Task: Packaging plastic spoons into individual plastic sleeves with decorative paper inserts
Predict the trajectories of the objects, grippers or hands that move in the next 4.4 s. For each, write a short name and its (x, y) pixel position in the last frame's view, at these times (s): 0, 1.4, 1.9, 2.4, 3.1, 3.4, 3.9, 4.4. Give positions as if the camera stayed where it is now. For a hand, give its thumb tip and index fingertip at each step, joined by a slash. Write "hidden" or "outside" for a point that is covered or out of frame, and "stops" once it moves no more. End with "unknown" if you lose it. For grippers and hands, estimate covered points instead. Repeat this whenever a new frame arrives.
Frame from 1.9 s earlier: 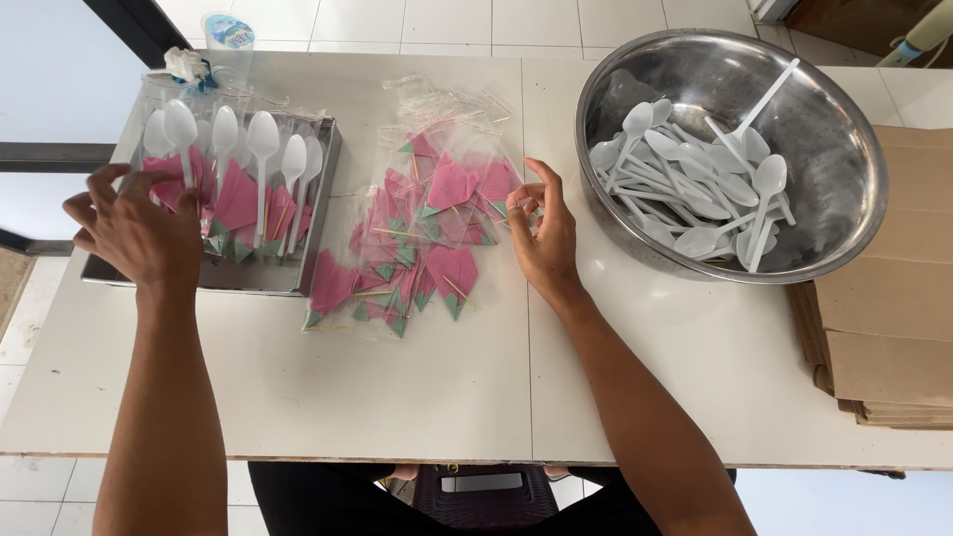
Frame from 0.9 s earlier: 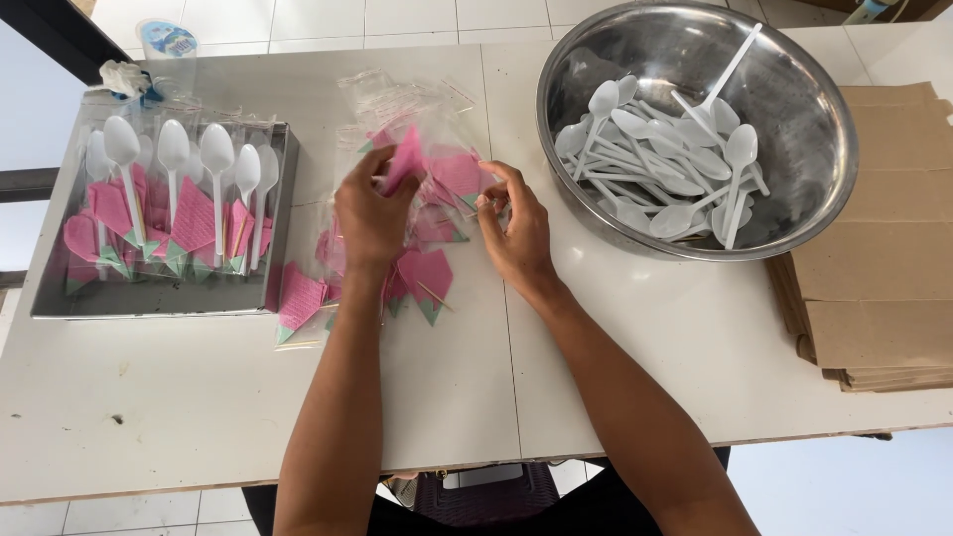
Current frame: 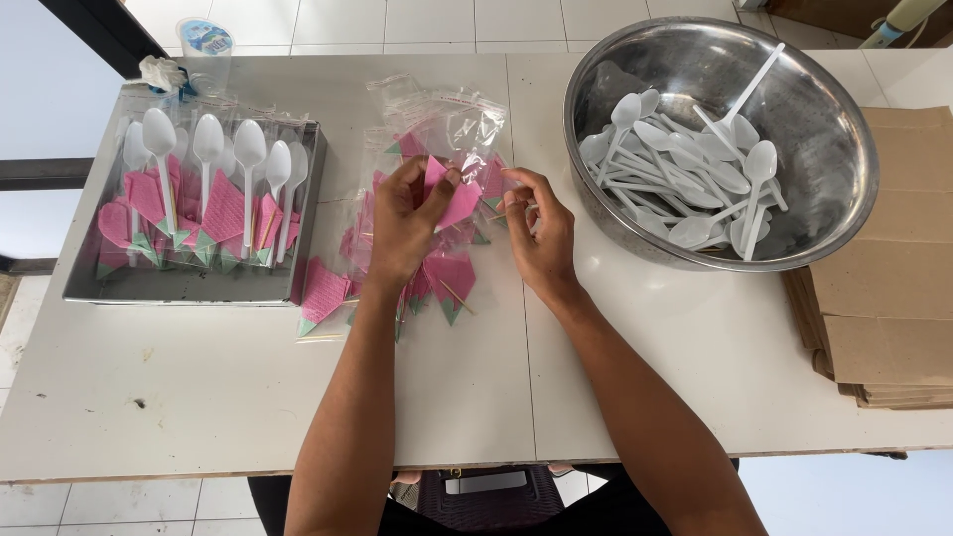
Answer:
clear sleeve with pink paper insert: (457, 179) (444, 166) (445, 176) (444, 181) (436, 176) (448, 181) (442, 178) (422, 172)
left hand: (454, 172)/(454, 185) (443, 159)/(346, 117) (422, 156)/(371, 130) (423, 161)/(368, 132) (424, 162)/(365, 141) (440, 170)/(371, 140) (441, 169)/(370, 148) (406, 159)/(343, 162)
right hand: (513, 197)/(506, 173) (508, 200)/(497, 166) (464, 226)/(464, 190) (464, 225)/(446, 187) (469, 226)/(454, 189) (473, 222)/(457, 192) (473, 218)/(457, 188) (490, 208)/(473, 192)

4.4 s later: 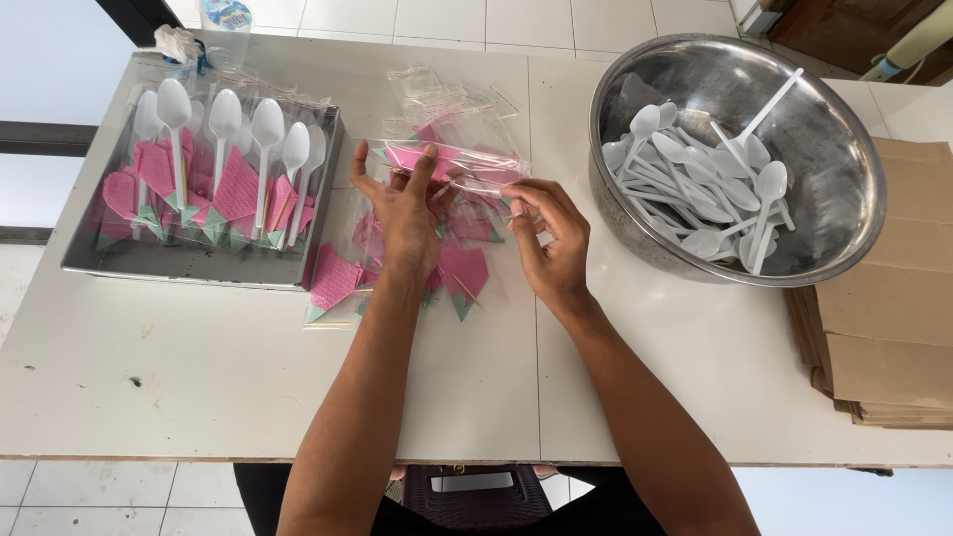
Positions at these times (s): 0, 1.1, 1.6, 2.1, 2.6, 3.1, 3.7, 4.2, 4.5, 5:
clear sleeve with pink paper insert: (451, 164) (447, 162) (447, 161) (445, 157) (451, 166) (454, 173) (448, 175) (456, 173) (470, 167) (458, 168)
white plastic spoon: hidden (691, 153) (631, 106) (581, 150) (513, 179) (470, 187) (458, 187) (471, 183) (480, 174) (455, 178)
left hand: (431, 150)/(365, 148) (420, 145)/(361, 140) (416, 145)/(359, 141) (411, 140)/(366, 149) (415, 138)/(372, 147) (417, 144)/(376, 155) (405, 143)/(372, 158) (389, 156)/(374, 154) (411, 164)/(387, 150) (411, 160)/(385, 146)
right hand: (518, 205)/(503, 187) (686, 165)/(697, 156) (620, 91)/(668, 60) (640, 141)/(643, 125) (567, 172)/(568, 165) (529, 187)/(530, 171) (523, 195)/(524, 186) (540, 198)/(542, 208) (549, 194)/(548, 203) (541, 191)/(521, 197)

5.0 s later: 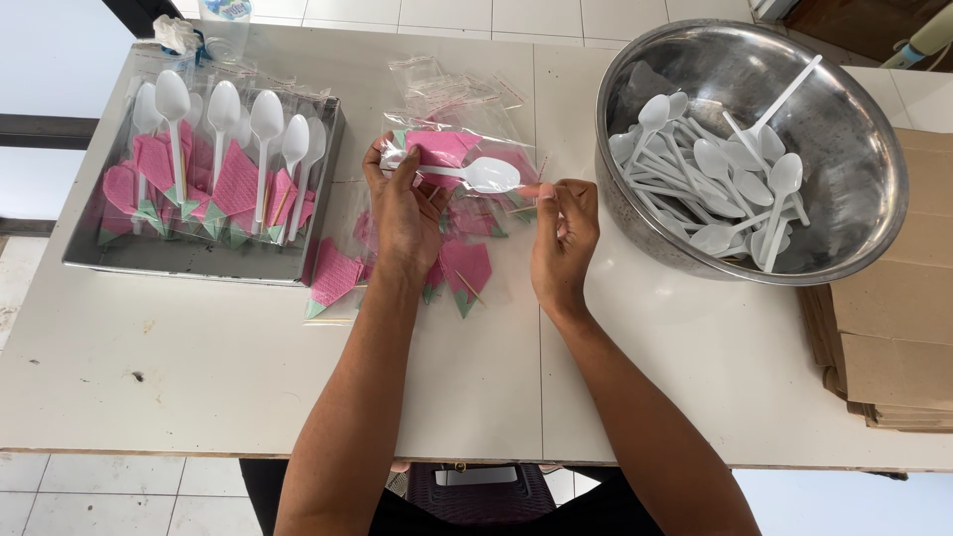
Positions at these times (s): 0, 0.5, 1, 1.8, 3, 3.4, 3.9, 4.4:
clear sleeve with pink paper insert: (460, 162) (474, 167) (493, 163) (174, 97) (224, 143) (205, 145) (216, 148) (216, 148)
white plastic spoon: (457, 173) (471, 179) (494, 175) (195, 93) (234, 136) (213, 135) (225, 138) (225, 138)
left hand: (412, 154)/(386, 139) (427, 149)/(404, 133) (432, 156)/(427, 143) (177, 158)/(174, 161) (206, 178)/(181, 132) (228, 188)/(209, 159) (343, 176)/(343, 144) (471, 172)/(476, 167)
right hand: (545, 186)/(524, 192) (509, 196)/(549, 175) (534, 182)/(552, 165) (544, 183)/(527, 189) (531, 191)/(517, 196) (528, 190)/(513, 197) (526, 202)/(533, 172) (519, 206)/(528, 188)

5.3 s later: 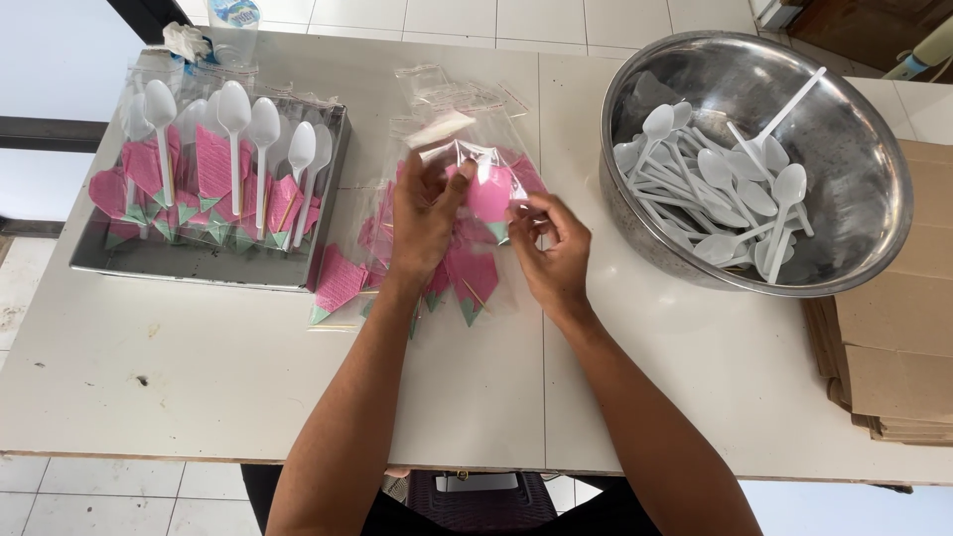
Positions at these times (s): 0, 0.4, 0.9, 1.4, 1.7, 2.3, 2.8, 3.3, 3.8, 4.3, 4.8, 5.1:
clear sleeve with pink paper insert: (479, 182) (483, 187) (484, 218) (460, 227) (445, 243) (462, 224) (466, 216) (471, 216) (475, 209) (482, 201) (471, 210) (461, 214)
left hand: (467, 171)/(453, 145) (458, 167)/(465, 144) (476, 208)/(478, 215) (446, 194)/(443, 188) (476, 216)/(465, 204) (481, 214)/(470, 204) (481, 207)/(474, 199) (482, 200)/(488, 193) (479, 202)/(482, 196) (475, 183)/(485, 195) (513, 238)/(504, 158) (512, 250)/(496, 156)
right hand: (508, 218)/(514, 197) (458, 251)/(466, 222) (547, 195)/(570, 160) (533, 197)/(537, 176) (507, 208)/(510, 188) (511, 208)/(505, 199) (504, 214)/(537, 161) (517, 209)/(516, 207) (511, 212)/(511, 204) (518, 225)/(504, 197) (524, 214)/(497, 220) (529, 218)/(496, 233)

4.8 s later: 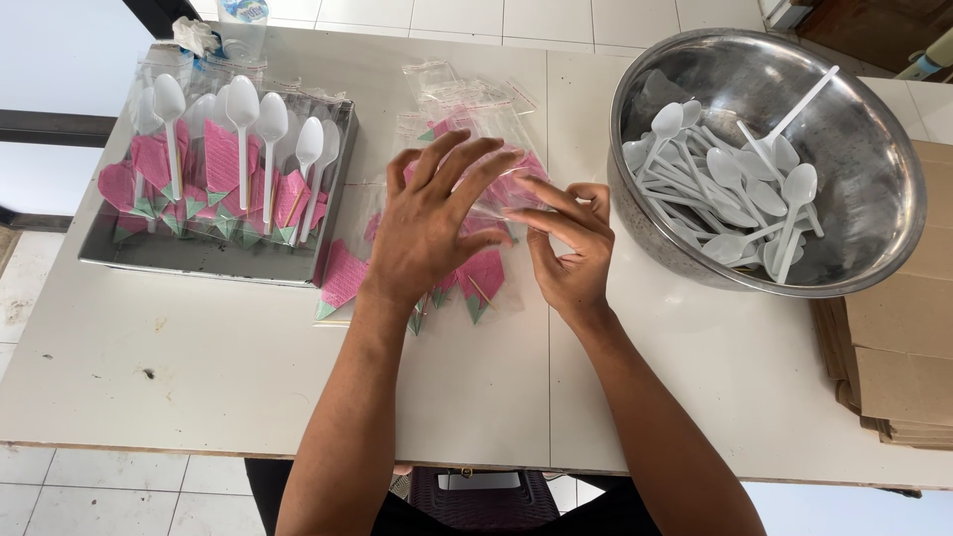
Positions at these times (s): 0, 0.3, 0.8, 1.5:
left hand: (521, 234)/(513, 153) (520, 247)/(505, 151) (496, 232)/(503, 161) (497, 217)/(504, 160)
right hand: (533, 210)/(505, 216) (537, 214)/(504, 229) (536, 235)/(500, 214) (521, 208)/(510, 197)

